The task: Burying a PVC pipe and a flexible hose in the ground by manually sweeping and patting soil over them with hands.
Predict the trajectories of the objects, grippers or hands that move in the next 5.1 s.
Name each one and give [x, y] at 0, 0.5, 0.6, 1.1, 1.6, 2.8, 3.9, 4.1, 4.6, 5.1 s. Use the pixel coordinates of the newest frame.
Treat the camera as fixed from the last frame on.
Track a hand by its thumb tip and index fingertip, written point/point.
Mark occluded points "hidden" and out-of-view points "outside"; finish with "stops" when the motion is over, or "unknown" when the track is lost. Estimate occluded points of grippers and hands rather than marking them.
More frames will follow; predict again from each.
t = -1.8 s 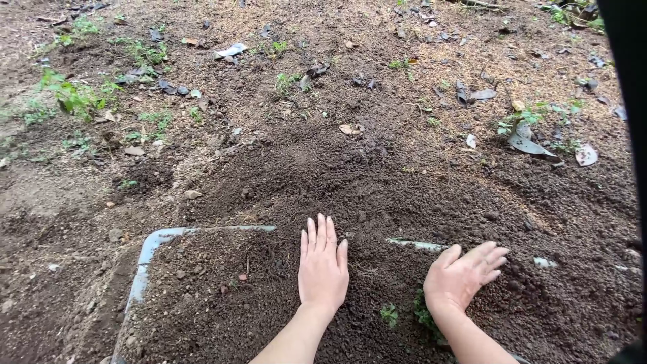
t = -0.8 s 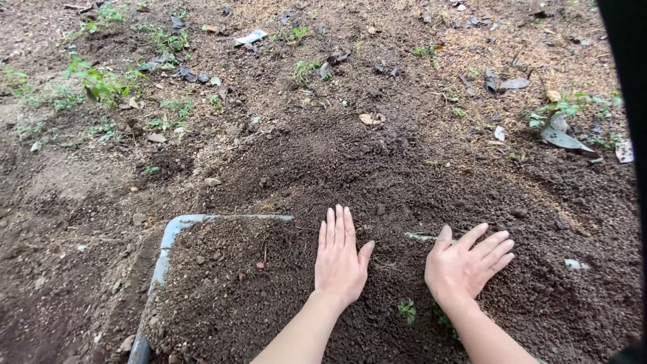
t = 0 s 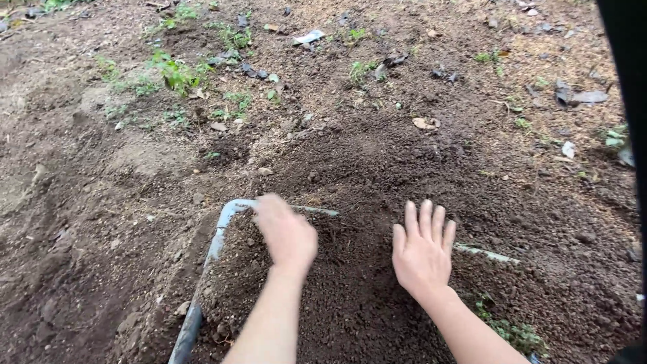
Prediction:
small grey PVC elbow fitting: hidden hidden hidden outside hidden [300, 278] [383, 208] [410, 190] [361, 217] [365, 217]
short grey PVC pipe piece: hidden hidden hidden hidden hidden outside [465, 347] [375, 265] [345, 230] [357, 233]
left hand: [294, 217]/[270, 193] [251, 230]/[228, 212] [253, 228]/[226, 210] [284, 295]/[250, 275] outside [267, 302]/[261, 295] outside/[465, 345] [373, 248]/[355, 238] [315, 194]/[339, 203] [366, 189]/[374, 199]
right hand: [396, 227]/[411, 204] [324, 237]/[334, 212] [324, 236]/[333, 212] [302, 287]/[303, 251] [289, 298]/[289, 263] [310, 294]/[302, 258] [382, 224]/[369, 213] [404, 202]/[391, 189] [343, 219]/[349, 194] [361, 207]/[362, 190]

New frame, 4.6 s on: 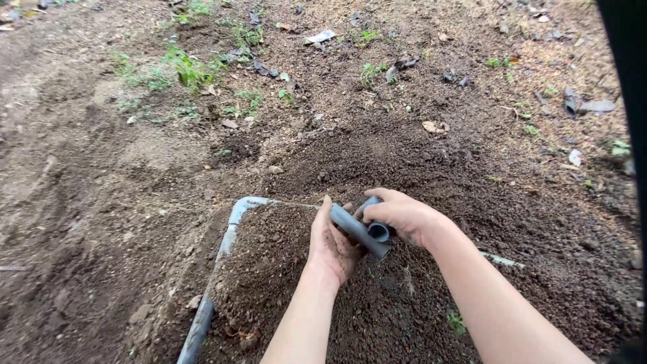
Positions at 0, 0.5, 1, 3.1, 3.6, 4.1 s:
small grey PVC elbow fitting: [374, 218] [378, 218] [389, 226] hidden hidden hidden
short grey PVC pipe piece: [357, 231] [369, 234] [394, 241] hidden hidden hidden
left hand: [329, 195]/[352, 204] [380, 191]/[385, 201] [413, 205]/[402, 210] unknown
right hand: [358, 221]/[362, 196] [377, 209]/[376, 192] [426, 189]/[412, 183] outside outside outside

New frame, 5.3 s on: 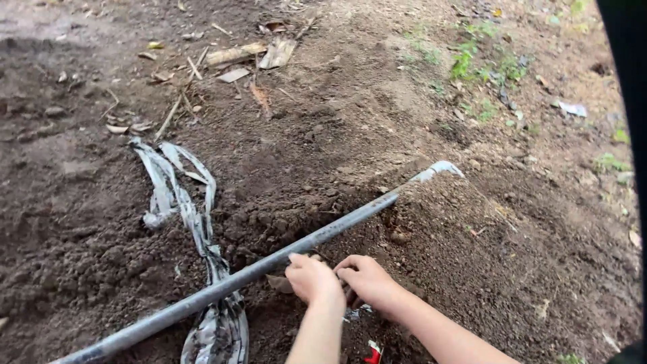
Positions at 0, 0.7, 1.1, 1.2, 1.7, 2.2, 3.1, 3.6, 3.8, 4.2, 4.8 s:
long grey PVC pipe with elbow joint: [273, 262] [265, 259] [283, 251] [280, 250] [270, 258] [295, 246] [359, 198] [300, 205] [305, 192] [306, 177] [304, 165]
left hand: [290, 258]/[312, 261] [276, 245]/[279, 259] [278, 243]/[274, 263] [277, 243]/[273, 262] [279, 247]/[277, 265] [250, 263]/[246, 286] [197, 263]/[197, 289] [165, 236]/[169, 247] [178, 210]/[184, 227] [195, 177]/[191, 200] [223, 162]/[205, 183]
right hand: [342, 274]/[332, 277] [332, 271]/[325, 269] [355, 266]/[347, 263] [350, 261]/[342, 258] [346, 249]/[342, 238] [305, 182]/[303, 163] [283, 203]/[290, 224] [298, 195]/[295, 220] [323, 177]/[319, 194] [330, 167]/[321, 181] [331, 159]/[328, 174]

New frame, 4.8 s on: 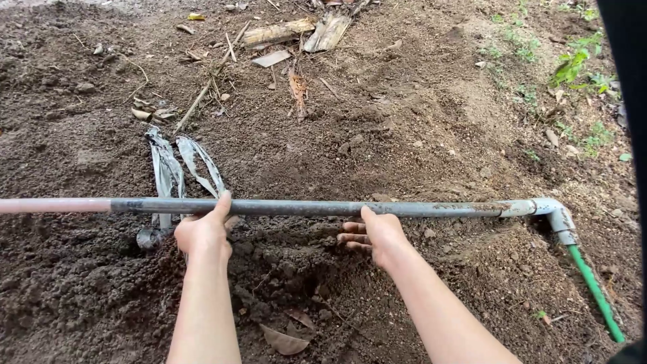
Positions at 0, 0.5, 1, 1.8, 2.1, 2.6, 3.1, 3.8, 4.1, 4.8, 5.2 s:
long grey PVC pipe with elbow joint: [329, 208] [324, 224] [324, 216] [337, 206] [332, 205] [360, 220] [365, 231] [369, 230] [372, 223] [401, 220] [411, 219]
green flexible hose: [596, 293] [592, 299] [606, 302] [606, 285] [628, 304] outside [643, 296] [625, 293] [641, 293] outside outside
left hand: [229, 194]/[207, 213] [232, 220]/[192, 242] [216, 206]/[209, 224] [208, 187]/[215, 205] [227, 199]/[239, 206] [324, 228]/[274, 226] [349, 256]/[310, 245] [382, 261]/[355, 240] [396, 241]/[378, 216] [460, 227]/[441, 228] [462, 205]/[446, 172]
right hand: [364, 206]/[358, 219] [452, 211]/[457, 201] [485, 236]/[505, 225] [468, 216]/[486, 213] [441, 228]/[445, 225] [429, 212]/[411, 200] [423, 144]/[426, 153] [456, 209]/[447, 225] [466, 199]/[465, 210] [474, 195]/[471, 208] [476, 192]/[471, 204]

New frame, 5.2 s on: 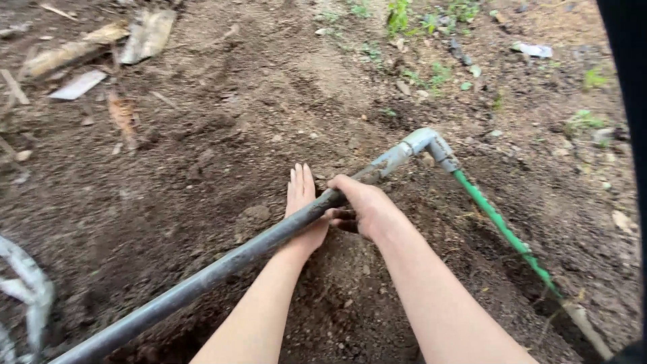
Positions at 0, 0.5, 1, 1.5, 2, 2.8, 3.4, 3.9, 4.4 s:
long grey PVC pipe with elbow joint: [273, 238] [284, 227] [238, 250] [234, 264] [233, 254] [183, 266] [184, 273] stops
green flexible hose: [505, 231] [504, 231] [504, 248] [487, 254] [479, 247] [463, 230] stops
left hand: [331, 195]/[305, 165] [352, 223]/[367, 221] [322, 214]/[311, 184] [299, 237]/[299, 216] [298, 228]/[297, 207] [265, 244]/[284, 222] [280, 235]/[283, 221] stops
right hand: [326, 185]/[332, 194] [329, 187]/[331, 204] [416, 158]/[446, 157] [425, 197]/[424, 172] [417, 187]/[424, 169] [357, 231]/[388, 236] [327, 176]/[370, 171] [392, 221]/[433, 245] [353, 159]/[395, 154]

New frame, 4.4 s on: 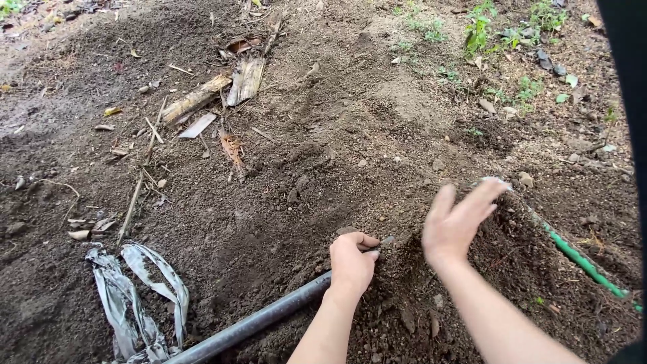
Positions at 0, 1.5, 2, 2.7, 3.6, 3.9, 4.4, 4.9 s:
long grey PVC pipe with elbow joint: [313, 289] [290, 303] [290, 303] [290, 303] [290, 303] [290, 303] [290, 303] [281, 290]
left hand: [375, 254]/[378, 245] [361, 170]/[343, 155] [436, 167]/[429, 156] [470, 205]/[445, 187] [352, 230]/[339, 219] [357, 219]/[344, 208] [218, 283]/[207, 286] [158, 312]/[137, 335]
right hand: [454, 184]/[498, 178] [462, 214]/[483, 200] [467, 218]/[498, 197] [505, 219]/[530, 188] [400, 221]/[423, 202] [392, 221]/[416, 200] [393, 222]/[415, 199] [386, 220]/[404, 194]

